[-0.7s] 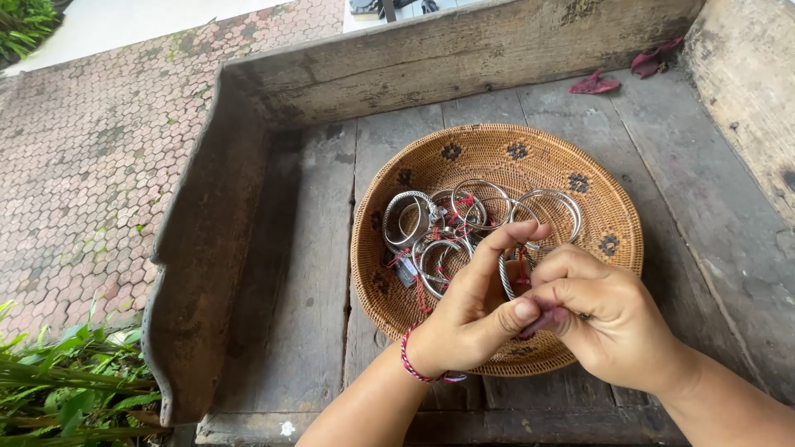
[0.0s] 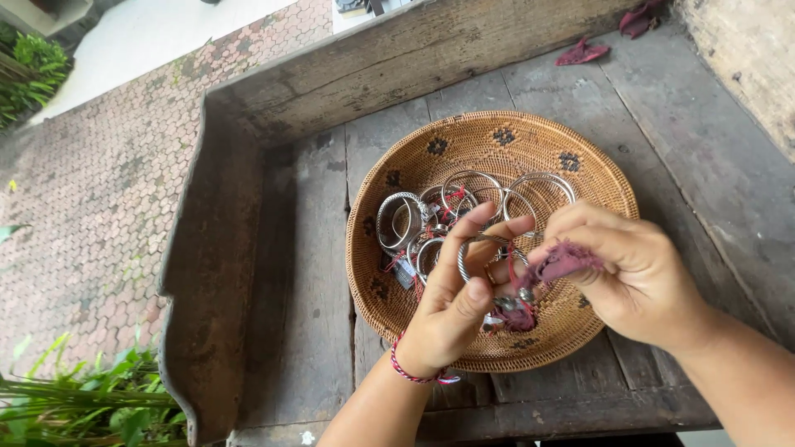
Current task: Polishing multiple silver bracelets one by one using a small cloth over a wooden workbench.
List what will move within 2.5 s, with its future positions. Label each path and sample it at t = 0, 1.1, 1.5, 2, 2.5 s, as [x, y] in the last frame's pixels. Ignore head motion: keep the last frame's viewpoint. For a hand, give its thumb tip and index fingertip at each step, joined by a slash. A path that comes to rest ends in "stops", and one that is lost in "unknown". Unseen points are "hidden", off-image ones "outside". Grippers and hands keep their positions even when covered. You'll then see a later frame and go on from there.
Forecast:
small maroon polishing cloth: [568, 262] [518, 295] [568, 250] [516, 294] hidden
left hand: [481, 286]/[491, 209] [472, 272]/[480, 208] [468, 264]/[475, 207] [472, 263]/[488, 212] [494, 272]/[480, 211]
right hand: [561, 268]/[534, 259] [531, 287]/[501, 262] [566, 251]/[548, 233] [510, 294]/[498, 269] [518, 275]/[503, 259]

